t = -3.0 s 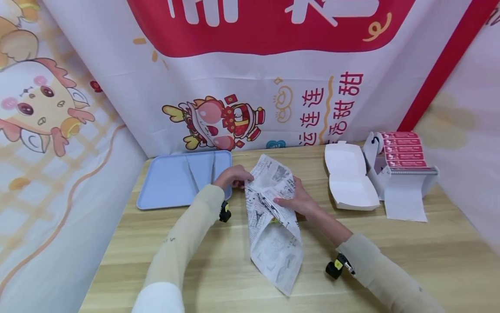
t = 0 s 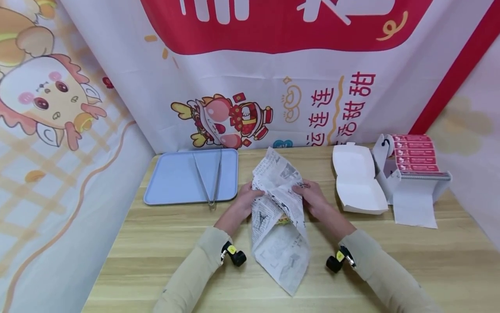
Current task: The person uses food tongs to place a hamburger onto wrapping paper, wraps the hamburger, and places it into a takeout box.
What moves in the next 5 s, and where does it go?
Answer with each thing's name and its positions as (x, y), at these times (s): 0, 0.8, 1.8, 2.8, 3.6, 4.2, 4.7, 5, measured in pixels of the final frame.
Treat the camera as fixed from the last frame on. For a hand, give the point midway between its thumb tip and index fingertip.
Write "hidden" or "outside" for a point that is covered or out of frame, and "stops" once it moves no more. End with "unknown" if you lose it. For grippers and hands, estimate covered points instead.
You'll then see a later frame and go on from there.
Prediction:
left hand: (261, 187) (260, 192) (270, 185) (267, 193) (264, 189) (280, 197) (281, 207) (281, 208)

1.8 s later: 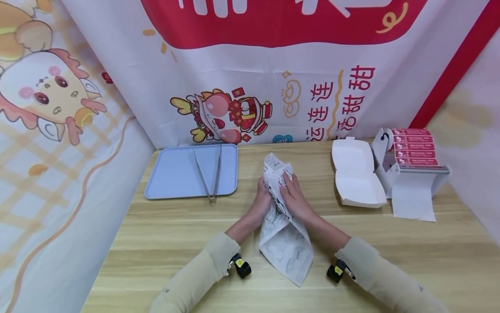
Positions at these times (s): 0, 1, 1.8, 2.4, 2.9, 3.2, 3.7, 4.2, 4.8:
left hand: (269, 179) (266, 188) (263, 184) (278, 191) (280, 202) stops

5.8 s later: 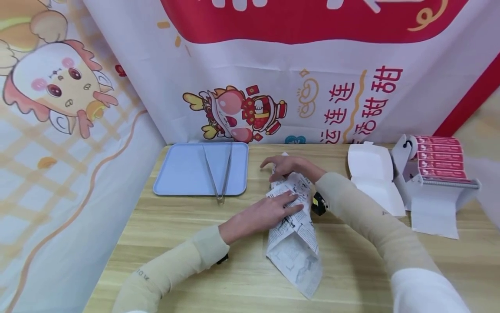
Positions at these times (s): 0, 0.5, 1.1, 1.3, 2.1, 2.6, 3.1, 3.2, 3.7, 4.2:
left hand: (291, 209) (290, 207) (277, 186) (278, 190) (283, 186) (283, 186) (282, 184) (282, 183) (281, 183) (287, 177)
right hand: (262, 172) (297, 152) (301, 183) (298, 186) (298, 183) (297, 189) stops

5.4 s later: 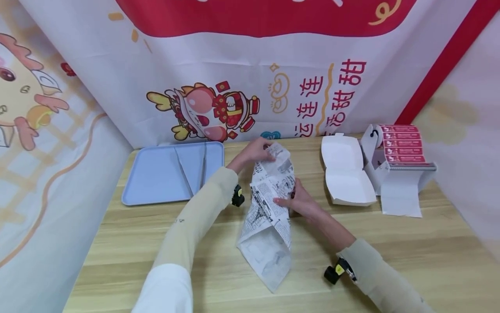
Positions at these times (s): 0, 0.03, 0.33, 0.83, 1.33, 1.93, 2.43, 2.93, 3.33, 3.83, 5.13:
left hand: (272, 154) (273, 153) (274, 155) (283, 167) (280, 157) (256, 157) (261, 163) (257, 167) (260, 177) (258, 179) (256, 182)
right hand: (277, 187) (277, 187) (275, 188) (276, 186) (274, 188) (274, 189) (273, 189) (273, 188) (274, 189) (274, 188) (278, 176)

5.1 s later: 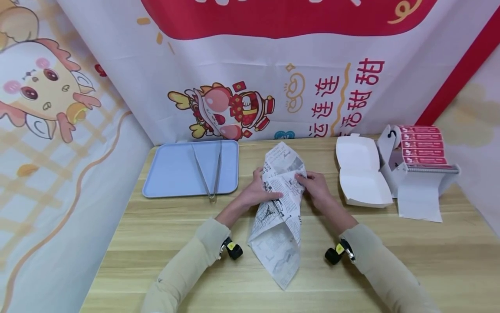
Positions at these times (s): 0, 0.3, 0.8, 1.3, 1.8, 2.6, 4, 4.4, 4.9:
left hand: (269, 180) (272, 183) (269, 181) (274, 185) (270, 184) (272, 165) (273, 176) (273, 180) (271, 183)
right hand: (291, 175) (284, 176) (288, 170) (287, 176) (291, 185) (291, 182) (288, 182) stops

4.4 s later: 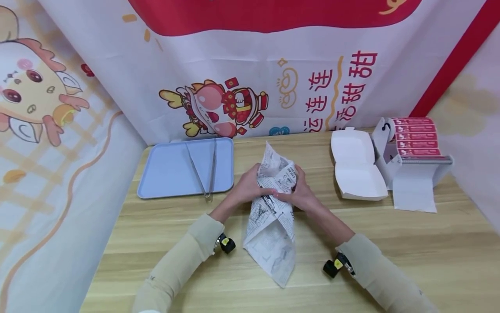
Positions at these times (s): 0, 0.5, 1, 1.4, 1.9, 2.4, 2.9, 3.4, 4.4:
newsprint-pattern hamburger wrapping paper: (272, 210) (272, 210) (272, 212) (271, 212) (271, 212) (272, 213) (272, 213) (271, 216) (271, 221)
left hand: (269, 178) (267, 180) (264, 180) (263, 181) (264, 181) (261, 180) (264, 181) (263, 182) (261, 186)
right hand: (283, 178) (282, 178) (281, 169) (285, 165) (281, 178) (281, 178) (273, 164) (271, 166) (268, 195)

